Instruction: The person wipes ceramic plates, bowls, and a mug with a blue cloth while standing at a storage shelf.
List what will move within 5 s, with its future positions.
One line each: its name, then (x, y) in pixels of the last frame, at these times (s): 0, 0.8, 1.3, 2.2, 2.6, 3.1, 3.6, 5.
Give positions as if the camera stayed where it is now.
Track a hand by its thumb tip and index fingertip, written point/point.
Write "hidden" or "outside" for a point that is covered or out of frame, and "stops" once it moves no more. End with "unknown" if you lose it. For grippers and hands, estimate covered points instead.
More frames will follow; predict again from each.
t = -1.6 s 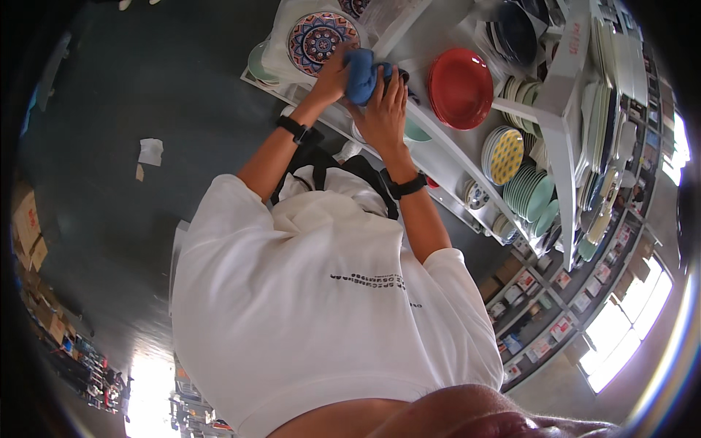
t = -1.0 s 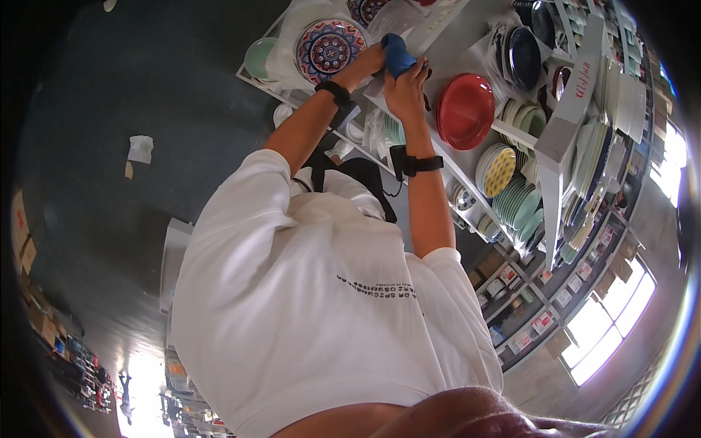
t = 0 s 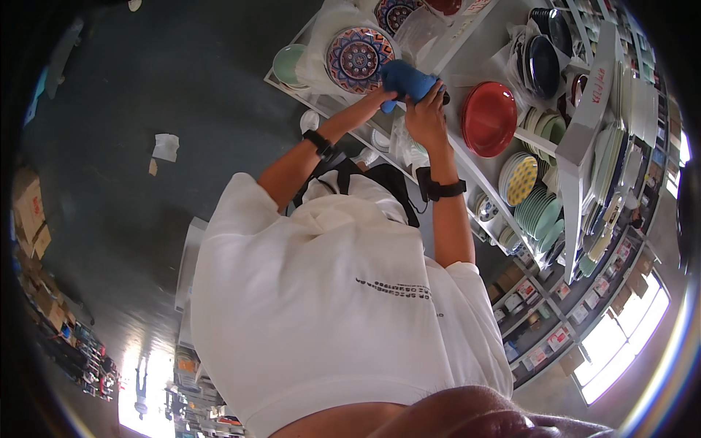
blue cloth: (406, 81) (415, 120) (409, 112) (423, 135) (411, 123) (387, 178) (364, 152) (352, 119)
left hand: (391, 90)/(397, 89) (339, 60)/(322, 42) (340, 54)/(329, 36) (342, 62)/(322, 43) (341, 54)/(317, 42) (337, 60)/(315, 49) (338, 41)/(317, 33) (344, 47)/(332, 38)
right hand: (406, 99)/(439, 82) (437, 159)/(451, 132) (429, 147)/(439, 119) (449, 165)/(449, 136) (430, 142)/(428, 112) (417, 182)/(409, 164) (382, 126)/(376, 130) (404, 90)/(383, 90)

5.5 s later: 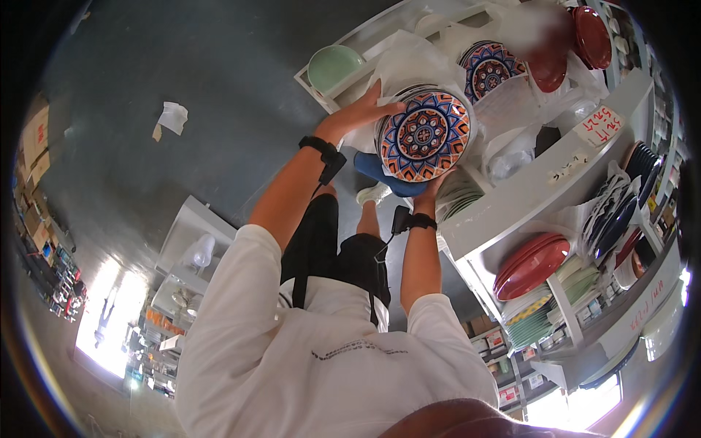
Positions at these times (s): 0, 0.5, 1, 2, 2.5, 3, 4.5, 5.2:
blue cloth: (389, 177) (388, 196) (396, 240) (474, 255) (472, 232) (459, 281) (509, 154) (465, 260)
stack of colorful patterned plates: (423, 135) (435, 148) stops
left hand: (403, 110)/(387, 77) (366, 84)/(367, 84) (375, 230)/(389, 190) (455, 265)/(492, 234) (455, 240)/(492, 214) (428, 253)/(467, 267) (499, 147)/(513, 122) (431, 244)/(472, 263)
right hand: (458, 168)/(434, 150) (419, 184)/(404, 190) (396, 269)/(421, 244) outside outside (446, 310)/(468, 307) outside unknown

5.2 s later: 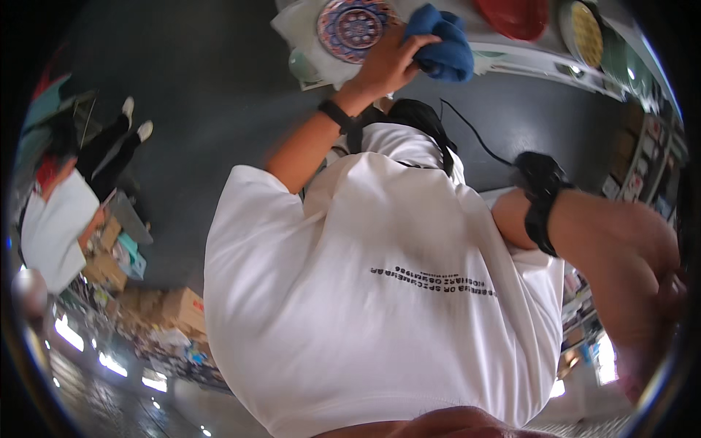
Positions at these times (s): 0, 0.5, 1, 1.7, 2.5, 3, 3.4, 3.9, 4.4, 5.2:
blue cloth: (441, 44) (430, 30) (431, 38) (403, 40) (374, 301) (379, 311) (411, 312) (398, 326) (404, 325) (397, 323)
left hand: (417, 62)/(438, 39) (410, 26)/outside (412, 43)/(442, 22) (384, 74)/(402, 40) (380, 303)/(388, 310) (388, 313)/(393, 309) (420, 320)/(423, 326) (405, 323)/(408, 320) (406, 324)/(410, 320) (403, 318)/(407, 314)
right hand: (550, 288)/(604, 361) (428, 67)/(438, 35) (426, 59)/(445, 40) (381, 75)/(406, 53) (357, 295)/(367, 303) (370, 310)/(367, 307) (403, 305)/(400, 298) (402, 322)/(396, 319) (401, 322)/(397, 322) (395, 320)/(391, 322)

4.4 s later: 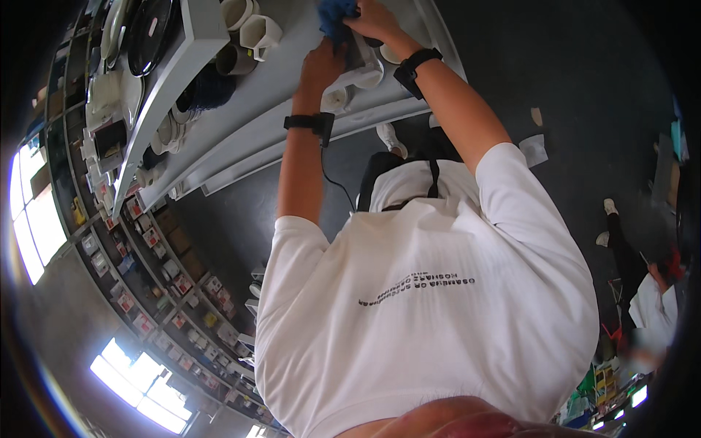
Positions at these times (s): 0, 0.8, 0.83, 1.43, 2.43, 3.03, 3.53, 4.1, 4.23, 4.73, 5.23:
blue cloth: (337, 16) (357, 16) (357, 15) (359, 43) (367, 32) (339, 57) (341, 55) (303, 88) (297, 88) (339, 69) (246, 113)
left hand: (344, 43)/(333, 45) (349, 38)/(342, 38) (346, 36)/(339, 36) (333, 70)/(327, 63) (354, 56)/(359, 46) (352, 92)/(349, 64) (358, 93)/(345, 65) (307, 132)/(281, 120) (296, 115)/(268, 107) (329, 82)/(321, 68) (231, 129)/(233, 123)
right hand: (348, 19)/(354, 8) (371, 33)/(374, 14) (371, 35)/(373, 16) (384, 62)/(382, 48) (384, 38)/(377, 29) (392, 65)/(385, 59) (379, 68)/(371, 57) (320, 113)/(304, 97) (319, 116)/(302, 98) (359, 99)/(344, 73) (259, 133)/(253, 115)

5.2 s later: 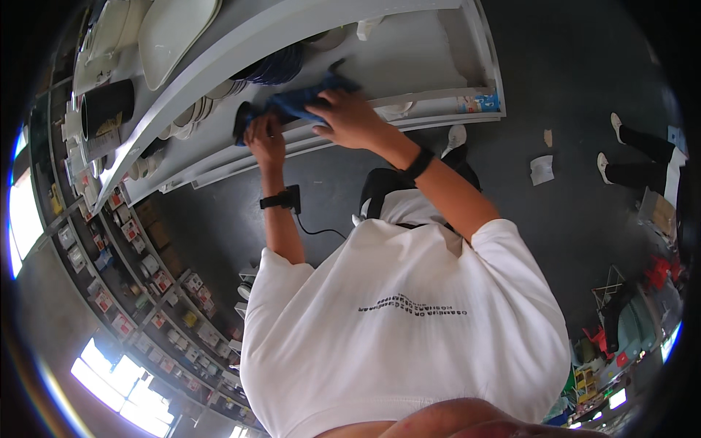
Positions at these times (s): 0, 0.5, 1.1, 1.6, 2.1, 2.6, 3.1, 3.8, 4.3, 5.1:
blue cloth: (298, 102) (330, 90) (320, 87) (340, 80) (402, 74) (340, 98) (354, 85) (359, 38) (376, 64) (394, 72)
white faceted mug: (369, 25) (369, 25) (379, 19) (376, 15) (403, 7) stops
gray-brown ceramic cup: (328, 37) (328, 37) (328, 37) (328, 37) (328, 37) (328, 37) (321, 32) (488, 105) (472, 103) (415, 53)
left hand: (272, 118)/(274, 112) (310, 101)/(301, 88) (293, 110)/(283, 95) (338, 92)/(303, 80) (416, 93)/(392, 70) (359, 95)/(325, 91) (367, 91)/(354, 77) (352, 46)/(332, 27) (363, 76)/(350, 74) (419, 85)/(403, 79)
right hand: (319, 130)/(312, 106) (357, 70)/(365, 58) (378, 32)/(386, 19) (383, 24)/(380, 26) (408, 21)/(408, 15) (318, 35)/(321, 28) (321, 45)/(330, 14) (471, 120)/(506, 78) (459, 122)/(490, 76) (410, 72)/(432, 18)

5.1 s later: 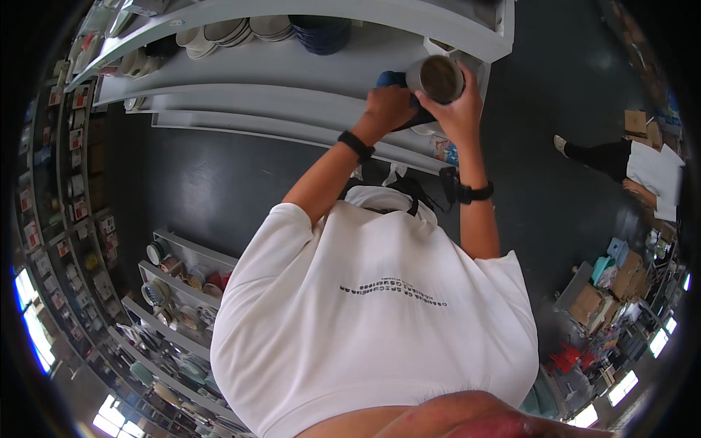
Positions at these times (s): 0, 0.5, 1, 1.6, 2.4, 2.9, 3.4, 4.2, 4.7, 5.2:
blue cloth: (399, 93) (325, 86) (333, 89) (366, 93) (320, 83) (346, 83) (369, 90) (376, 95) (422, 107) (414, 115)
white faceted mug: (440, 48) (440, 48) (440, 48) (440, 48) (442, 43) (437, 37) (424, 43) (424, 43) (421, 47) (421, 47)
gray-brown ceramic cup: (436, 79) (384, 43) (379, 40) stops
left hand: (413, 111)/(402, 102) (319, 94)/(310, 82) (324, 111)/(320, 90) (357, 115)/(353, 95) (318, 99)/(310, 80) (345, 101)/(340, 80) (365, 109)/(363, 90) (377, 121)/(378, 99) (427, 137)/(433, 118) (402, 122)/(406, 97)
right hand: (421, 92)/(457, 64) (373, 56)/(396, 22) (368, 52)/(390, 21) (446, 71)/(459, 66) (445, 51)/(442, 53) (444, 47)/(443, 45) (431, 56)/(428, 54) (420, 58)/(427, 60) (440, 136)/(436, 114) (431, 129)/(430, 107)

